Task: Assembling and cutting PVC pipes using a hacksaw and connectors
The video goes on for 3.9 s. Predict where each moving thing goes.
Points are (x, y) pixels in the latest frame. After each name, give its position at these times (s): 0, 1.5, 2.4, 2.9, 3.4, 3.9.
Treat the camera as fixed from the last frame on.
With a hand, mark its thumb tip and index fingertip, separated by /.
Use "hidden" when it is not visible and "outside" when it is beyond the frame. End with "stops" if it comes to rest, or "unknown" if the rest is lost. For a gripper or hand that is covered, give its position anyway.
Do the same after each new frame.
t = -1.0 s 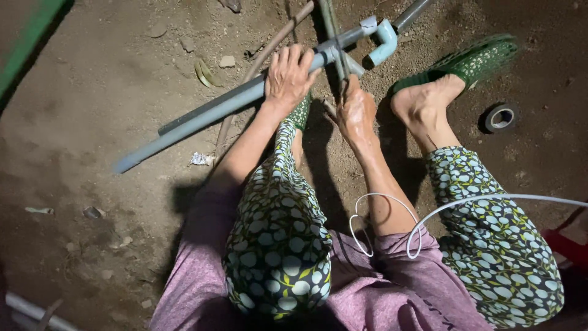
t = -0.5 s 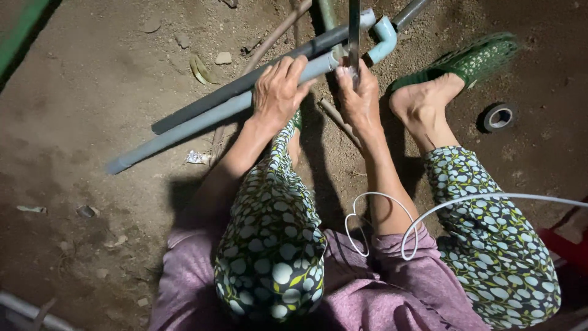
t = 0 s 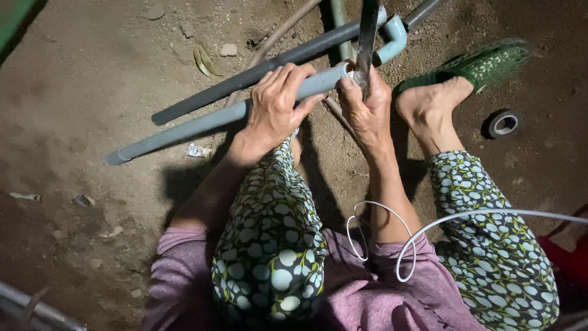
light gray-blue PVC pipe: (230, 114) (229, 99) stops
hacksaw: (367, 41) (350, 47) (349, 47) (350, 34) (346, 27) (349, 41)
left hand: (319, 90)/(311, 74) (317, 63)/(313, 44) (307, 61)/(304, 54) (308, 59)/(308, 50) (305, 61)/(307, 49) (310, 40)/(302, 57)
right hand: (343, 78)/(342, 68) (353, 80)/(354, 83) (353, 85)/(358, 54) (352, 77)/(354, 58) (348, 76)/(352, 60) (352, 85)/(355, 67)

